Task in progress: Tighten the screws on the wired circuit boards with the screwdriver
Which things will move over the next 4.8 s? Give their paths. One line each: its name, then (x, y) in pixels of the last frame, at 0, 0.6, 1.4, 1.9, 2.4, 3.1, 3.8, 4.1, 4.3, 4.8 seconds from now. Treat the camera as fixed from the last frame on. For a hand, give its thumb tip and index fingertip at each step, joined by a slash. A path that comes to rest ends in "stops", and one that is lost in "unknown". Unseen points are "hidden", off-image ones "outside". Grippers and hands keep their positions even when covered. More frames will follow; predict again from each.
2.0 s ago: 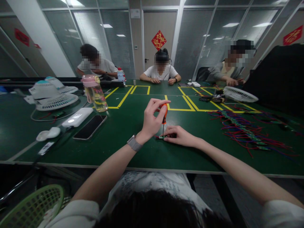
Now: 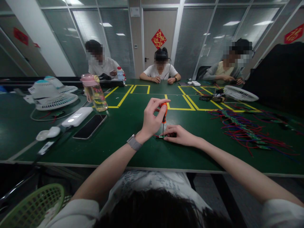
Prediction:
left hand: (165, 106)/(171, 102) (165, 105)/(170, 102) (168, 107)/(173, 103) (164, 105)/(171, 101) (165, 105)/(171, 102) (165, 105)/(169, 97) (169, 107)/(170, 102) (168, 107)/(171, 100) (171, 109)/(172, 101) (165, 105)/(170, 100)

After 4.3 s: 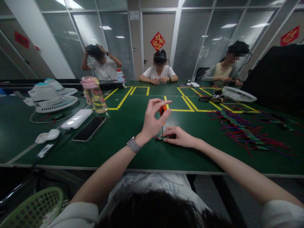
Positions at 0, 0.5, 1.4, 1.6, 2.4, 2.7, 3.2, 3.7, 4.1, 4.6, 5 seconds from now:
left hand: (170, 110)/(171, 103) (164, 107)/(169, 102) (167, 109)/(169, 102) (162, 106)/(168, 103) (165, 107)/(169, 103) stops

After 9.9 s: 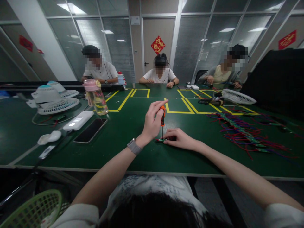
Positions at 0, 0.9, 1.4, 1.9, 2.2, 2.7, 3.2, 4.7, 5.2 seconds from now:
orange and black screwdriver: (162, 120) (163, 119) (162, 119) (149, 109) (155, 130) (155, 129) (153, 126) (150, 116) (151, 117)
small wired circuit board: (161, 141) (161, 141) (161, 141) (163, 136) (168, 133) (167, 132) (168, 132) (227, 147) (226, 148)
left hand: (162, 109)/(169, 102) (169, 112)/(170, 105) (169, 112)/(169, 105) (156, 104)/(157, 96) (164, 134)/(165, 131) (162, 133)/(162, 133) (166, 133)/(163, 127) (164, 112)/(166, 112) (165, 113)/(166, 112)
right hand: (164, 143)/(161, 141) (165, 142)/(164, 142) (165, 141)/(162, 143) (166, 137)/(164, 139) (168, 134)/(168, 135) (168, 133)/(166, 135) (169, 130)/(168, 132) (234, 150)/(234, 150) (232, 152)/(231, 152)

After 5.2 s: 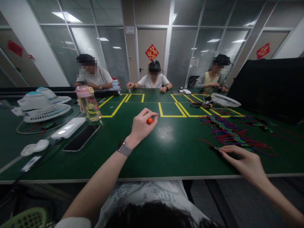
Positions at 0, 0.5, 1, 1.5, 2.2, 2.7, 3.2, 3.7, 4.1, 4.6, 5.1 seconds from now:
small wired circuit board: (215, 149) (215, 149) (214, 149) (230, 166) (255, 157) (247, 148) (244, 147) (244, 145) (241, 144) (236, 141) (235, 140)
row of wired circuit boards: (227, 130) (227, 130) (227, 130) (227, 130) (227, 130) (228, 131) (226, 130) (225, 129) (223, 128) (221, 126) (220, 125)
right hand: (220, 153)/(220, 153) (219, 152)/(218, 154) (214, 151)/(215, 148) (233, 169)/(229, 163) (264, 171)/(257, 155) (253, 164)/(249, 147) (252, 165)/(242, 147) (252, 165)/(241, 149) (250, 164)/(237, 158) (247, 160)/(233, 153) (240, 147)/(236, 140)

